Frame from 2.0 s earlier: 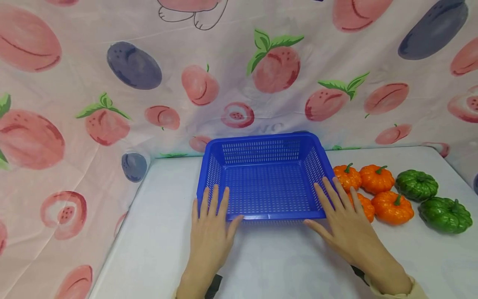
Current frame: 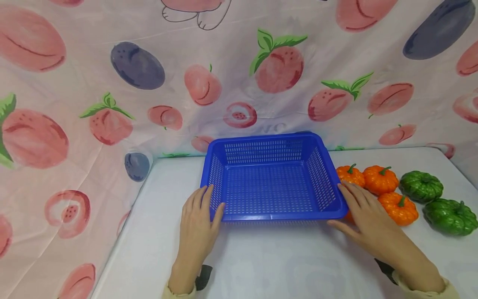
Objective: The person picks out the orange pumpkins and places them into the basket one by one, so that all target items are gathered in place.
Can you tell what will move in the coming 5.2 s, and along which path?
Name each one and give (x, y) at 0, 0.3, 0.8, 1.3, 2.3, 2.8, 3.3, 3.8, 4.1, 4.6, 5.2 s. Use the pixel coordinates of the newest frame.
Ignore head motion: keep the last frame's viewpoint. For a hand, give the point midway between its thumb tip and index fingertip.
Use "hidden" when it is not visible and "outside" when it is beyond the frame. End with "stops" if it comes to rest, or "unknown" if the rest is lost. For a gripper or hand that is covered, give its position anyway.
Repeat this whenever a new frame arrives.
orange pumpkin: (361, 210) (361, 210) (361, 210) (361, 210) (361, 210) (361, 210) (360, 209) (361, 209) (361, 209) (364, 205) (368, 201)
right hand: (334, 203) (336, 202) (345, 203) (348, 203) (355, 204) (354, 203) (355, 205) (356, 204) (357, 203) (360, 201) (365, 198)

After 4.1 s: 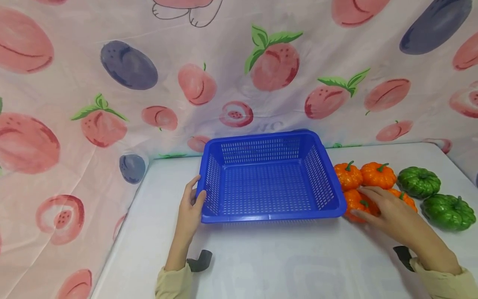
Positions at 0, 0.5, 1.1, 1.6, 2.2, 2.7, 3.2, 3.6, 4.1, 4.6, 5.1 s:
orange pumpkin: (359, 207) (363, 203) (367, 199) (370, 194) (367, 188) (363, 185) (357, 181) (349, 178) (339, 175) (329, 173) (320, 171)
right hand: (355, 201) (359, 199) (363, 195) (368, 191) (365, 185) (362, 183) (355, 180) (346, 177) (335, 175) (325, 173) (316, 170)

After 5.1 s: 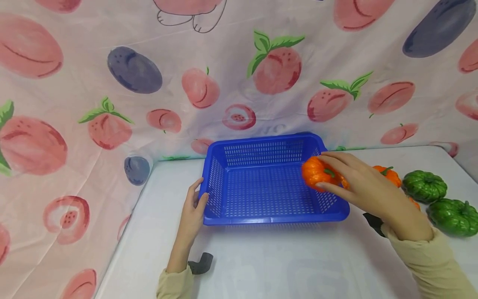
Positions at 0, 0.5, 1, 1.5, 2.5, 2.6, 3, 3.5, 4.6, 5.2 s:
orange pumpkin: (322, 174) (313, 172) (303, 170) (295, 168) (279, 169) (278, 169) (271, 168) (266, 168) (257, 168) (254, 167)
right hand: (319, 173) (310, 171) (301, 169) (291, 167) (276, 168) (275, 167) (268, 168) (263, 167) (253, 165) (249, 164)

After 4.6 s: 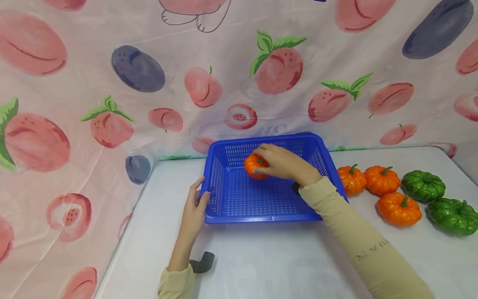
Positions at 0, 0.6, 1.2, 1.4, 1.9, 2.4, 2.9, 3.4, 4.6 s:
right hand: (254, 165) (251, 164) (250, 165) (250, 165) (249, 168) (248, 166) (250, 163) (254, 160) (272, 156)

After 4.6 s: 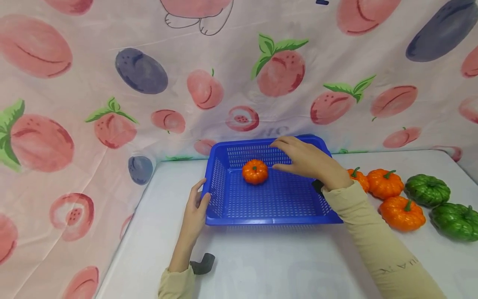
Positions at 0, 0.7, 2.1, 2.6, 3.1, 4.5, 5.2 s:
right hand: (274, 158) (286, 157) (310, 162) (319, 164) (326, 166) (343, 169) (346, 172)

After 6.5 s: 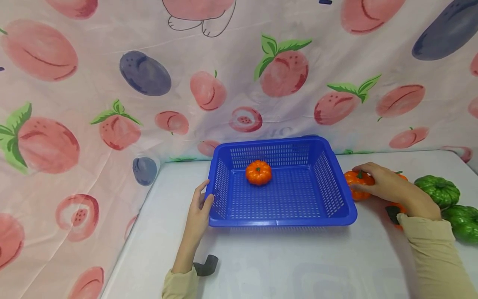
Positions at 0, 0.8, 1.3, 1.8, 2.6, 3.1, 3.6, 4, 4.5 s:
orange pumpkin: (359, 185) (359, 185) (359, 185) (359, 183) (359, 176) (361, 171) (360, 167) (360, 165) (358, 161)
right hand: (351, 178) (350, 179) (350, 179) (350, 178) (353, 173) (355, 169) (354, 165) (353, 162) (351, 159)

